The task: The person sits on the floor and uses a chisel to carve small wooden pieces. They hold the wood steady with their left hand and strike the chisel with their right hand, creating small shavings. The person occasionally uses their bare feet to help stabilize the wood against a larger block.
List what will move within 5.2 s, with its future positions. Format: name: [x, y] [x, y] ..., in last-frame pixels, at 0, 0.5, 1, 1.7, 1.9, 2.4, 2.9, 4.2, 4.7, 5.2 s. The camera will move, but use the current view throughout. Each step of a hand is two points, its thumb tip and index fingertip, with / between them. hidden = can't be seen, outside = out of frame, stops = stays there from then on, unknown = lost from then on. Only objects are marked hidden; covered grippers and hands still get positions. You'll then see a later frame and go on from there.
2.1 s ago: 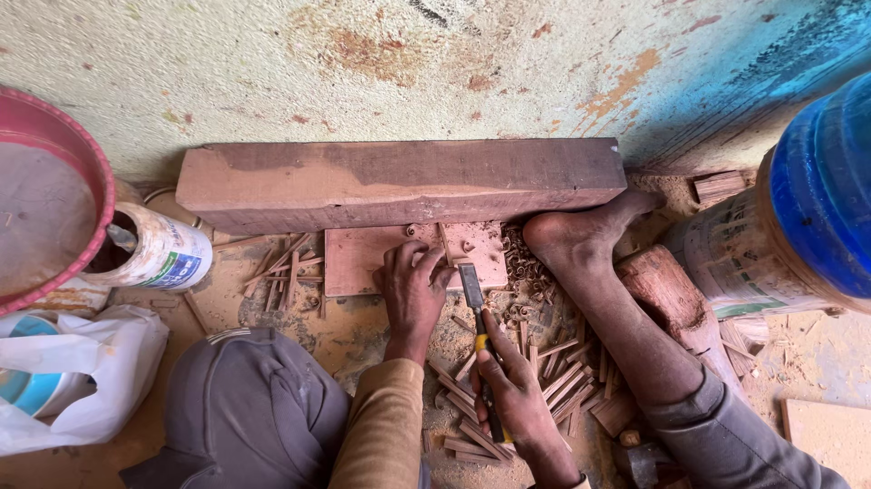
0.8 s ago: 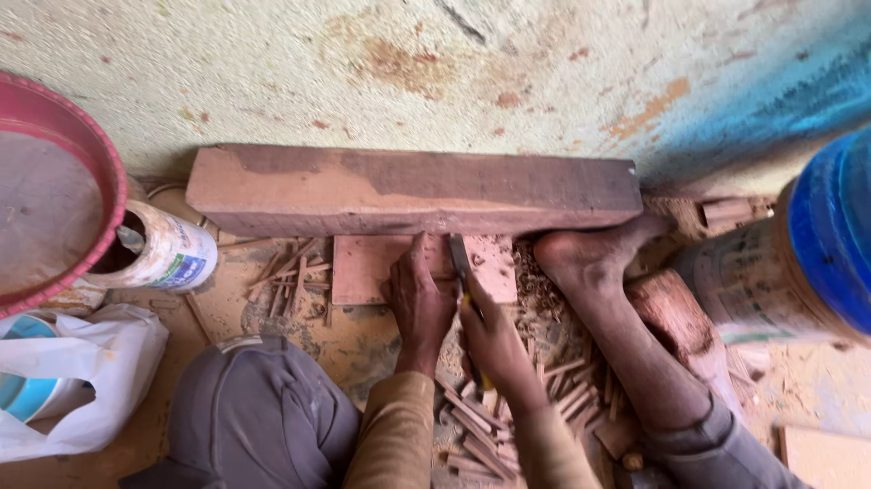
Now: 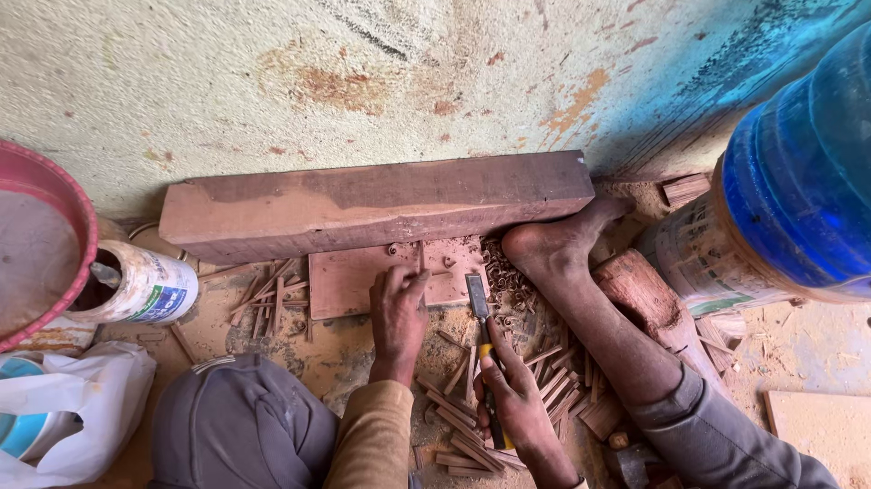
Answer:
yellow and black handled chisel: [486, 353] [450, 355] [441, 329] [445, 317] [479, 370] [484, 370] [442, 321] [530, 397] [535, 403] [627, 384]
thin wooden stick: [422, 261] [430, 263] [430, 261] [428, 262] [420, 270] [423, 259] [428, 264] [406, 244] [393, 264] [283, 287]
left hand: [422, 295]/[427, 274] [426, 290]/[392, 245] [431, 281]/[384, 242] [426, 291]/[393, 252] [419, 283]/[414, 270] [435, 294]/[430, 275] [430, 289]/[390, 248] [402, 248]/[402, 229] [396, 270]/[415, 250] [412, 332]/[422, 318]
right hand: [485, 359]/[495, 323] [449, 367]/[456, 329] [439, 331]/[449, 298] [439, 312]/[439, 287] [477, 372]/[488, 339] [477, 378]/[488, 337] [439, 315]/[436, 282] [527, 397]/[537, 357] [533, 404]/[541, 365] [613, 412]/[621, 371]

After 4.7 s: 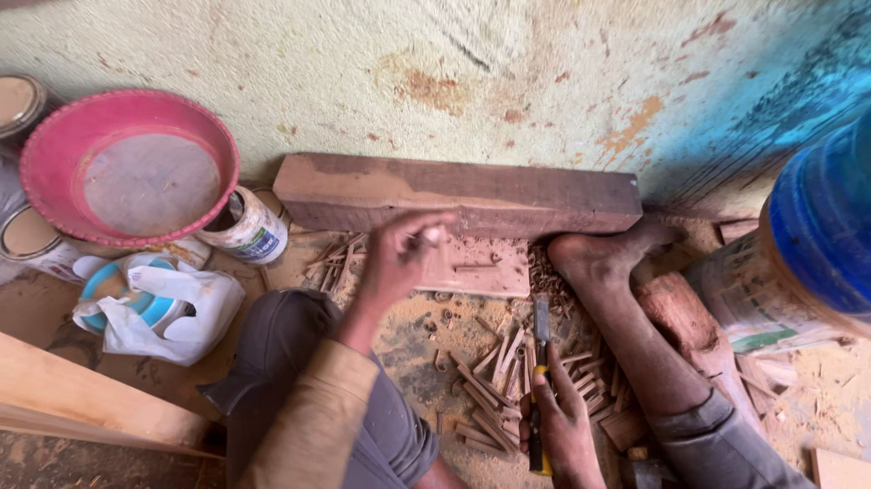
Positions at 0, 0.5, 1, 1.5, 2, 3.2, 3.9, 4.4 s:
yellow and black handled chisel: [540, 376] [620, 359] [601, 359] [592, 357] [580, 355] [538, 351] [469, 324] [464, 312]
thin wooden stick: [438, 242] [346, 252] stops
thin wooden stick: [486, 359] [486, 359] [486, 359] [504, 332] [499, 282] [461, 249] stops
left hand: [438, 229]/[456, 214] [444, 297]/[454, 289] [473, 353]/[498, 332] [495, 344]/[500, 332] [494, 291]/[504, 275] [465, 274]/[452, 240] [459, 275]/[435, 228] [470, 265]/[435, 228]
right hand: [537, 373]/[552, 348] [603, 379]/[618, 349] [592, 371]/[604, 344] [583, 364]/[592, 341] [572, 364]/[586, 341] [526, 363]/[548, 340] [464, 333]/[481, 311] [462, 322]/[475, 301]

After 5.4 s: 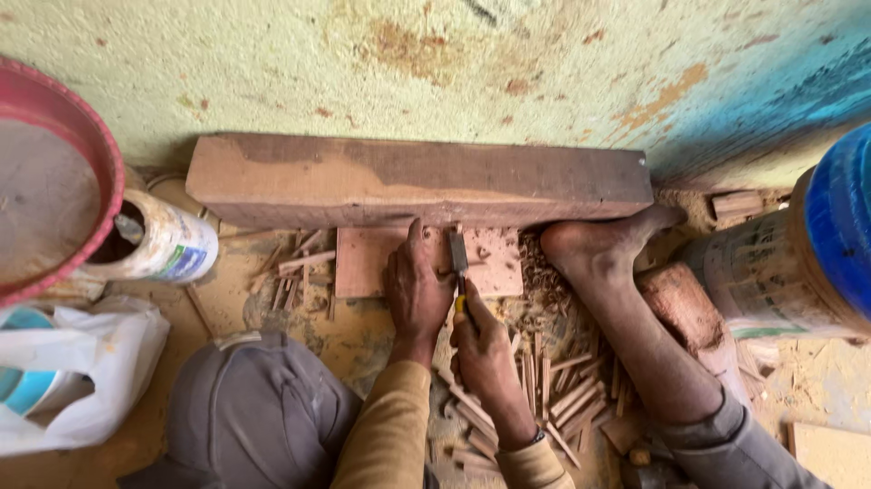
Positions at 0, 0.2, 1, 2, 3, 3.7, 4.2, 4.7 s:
yellow and black handled chisel: [461, 302] [461, 300] [533, 343] [492, 348] [517, 341] [493, 342] [499, 342] [503, 341]
left hand: [429, 254]/[411, 211] [457, 267]/[410, 214] [447, 265]/[435, 261] [451, 272]/[441, 244] [443, 237]/[445, 232] [446, 279]/[433, 265] [436, 277]/[436, 253] [452, 269]/[444, 259]
right hand: [463, 313]/[471, 281] [460, 319]/[472, 288] [535, 352]/[547, 315] [489, 361]/[503, 322] [517, 348]/[532, 315] [485, 373]/[498, 327] [490, 370]/[504, 327] [493, 370]/[507, 325]

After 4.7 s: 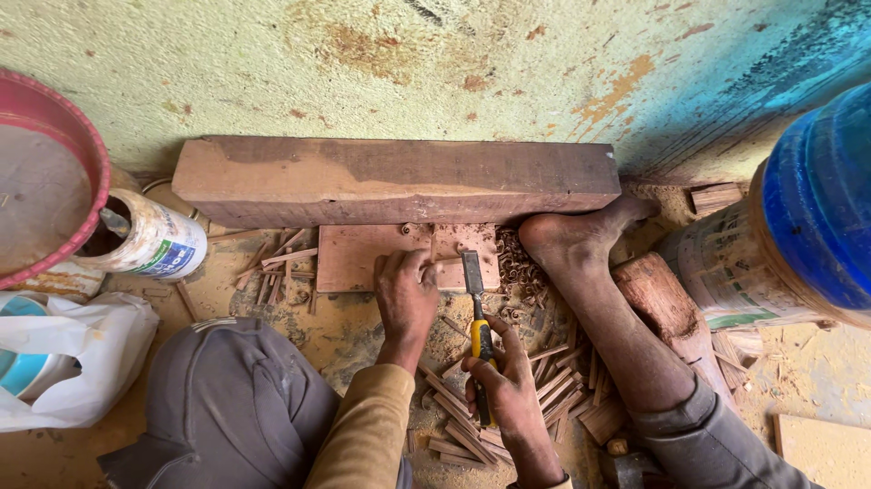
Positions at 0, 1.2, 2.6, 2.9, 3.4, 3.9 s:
yellow and black handled chisel: [480, 334] [453, 298] [449, 299] [450, 296] [499, 328] [495, 332]
left hand: [436, 267]/[428, 257] [442, 276]/[404, 229] [440, 276]/[389, 219] [449, 276]/[389, 224] [417, 255]/[421, 231] [444, 274]/[443, 259]
right hand: [469, 361]/[486, 319] [455, 317]/[468, 284] [449, 314]/[459, 283] [455, 303]/[461, 276] [501, 339]/[512, 307] [494, 341]/[505, 311]

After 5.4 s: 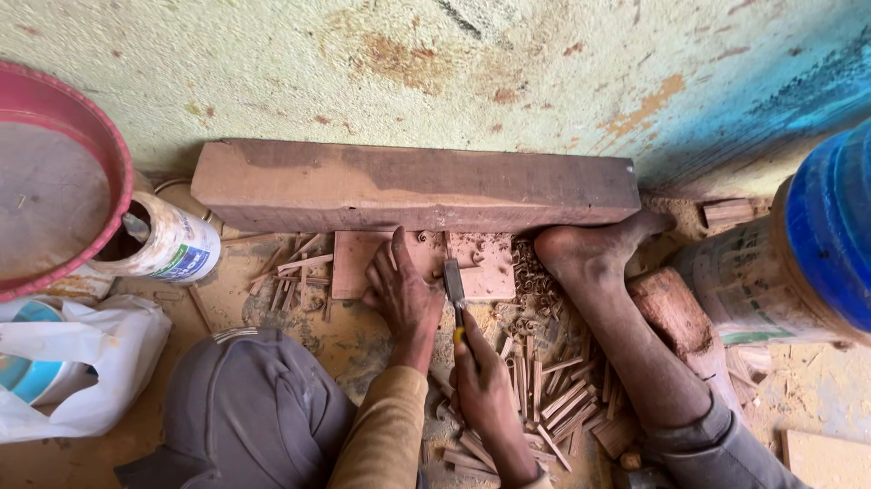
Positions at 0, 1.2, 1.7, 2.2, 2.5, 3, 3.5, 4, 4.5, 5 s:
yellow and black handled chisel: [460, 334] [459, 309] [514, 332] [537, 380] [542, 378] [542, 374] [519, 374] [478, 350] [462, 317] [459, 326]
thin wooden stick: [448, 251] [446, 247] [448, 256] [424, 246] [416, 253] [451, 265] [457, 263] [452, 253] stops
left hand: [440, 283]/[398, 228] [441, 283]/[395, 223] [452, 287]/[406, 229] [415, 253]/[416, 245] [423, 249]/[427, 240] [441, 250]/[449, 242] [460, 306]/[437, 253] [451, 284]/[417, 247] [460, 269]/[402, 228] [468, 270]/[403, 234]
right hand: [460, 337]/[467, 304] [459, 317]/[465, 285] [521, 336]/[527, 302] [538, 380]/[546, 349] [543, 379]/[549, 346] [544, 374]/[553, 347] [519, 380]/[530, 347] [479, 363]/[488, 324] [458, 323]/[474, 290] [459, 329]/[468, 298]

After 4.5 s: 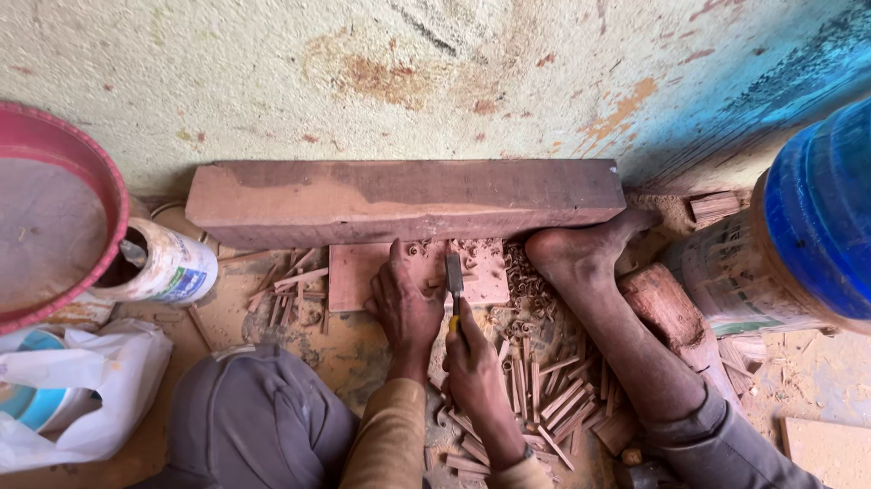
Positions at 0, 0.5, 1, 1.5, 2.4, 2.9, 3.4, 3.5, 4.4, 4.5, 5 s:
yellow and black handled chisel: [456, 323] [454, 332] [525, 395] [547, 394] [539, 385] [639, 387] [631, 383] [626, 381] [586, 379] [580, 379] [551, 380]
thin wooden stick: [449, 258] [450, 262] [421, 260] [441, 254] hidden hidden [301, 284] stops
thin wooden stick: [474, 377] [474, 377] [474, 377] [474, 377] [474, 377] [474, 377] [486, 363] [494, 348] [476, 279] [452, 257] [439, 254]
left hand: [453, 277]/[393, 240] [460, 277]/[395, 245] [424, 249]/[422, 237] [423, 249]/[430, 225] [265, 232]/[266, 220] [417, 324]/[414, 319] [472, 367]/[491, 349] [489, 356]/[503, 328] [477, 287]/[480, 244] [451, 270]/[450, 234] [438, 255]/[436, 232]
right hand: [452, 330]/[467, 297] [454, 335]/[461, 305] [522, 411]/[535, 370] [547, 401]/[556, 363] [527, 409]/[531, 387] [606, 415]/[610, 383] [604, 405]/[607, 381] [600, 404]/[602, 381] [563, 399]/[561, 378] [557, 400]/[556, 377] [533, 407]/[535, 382]

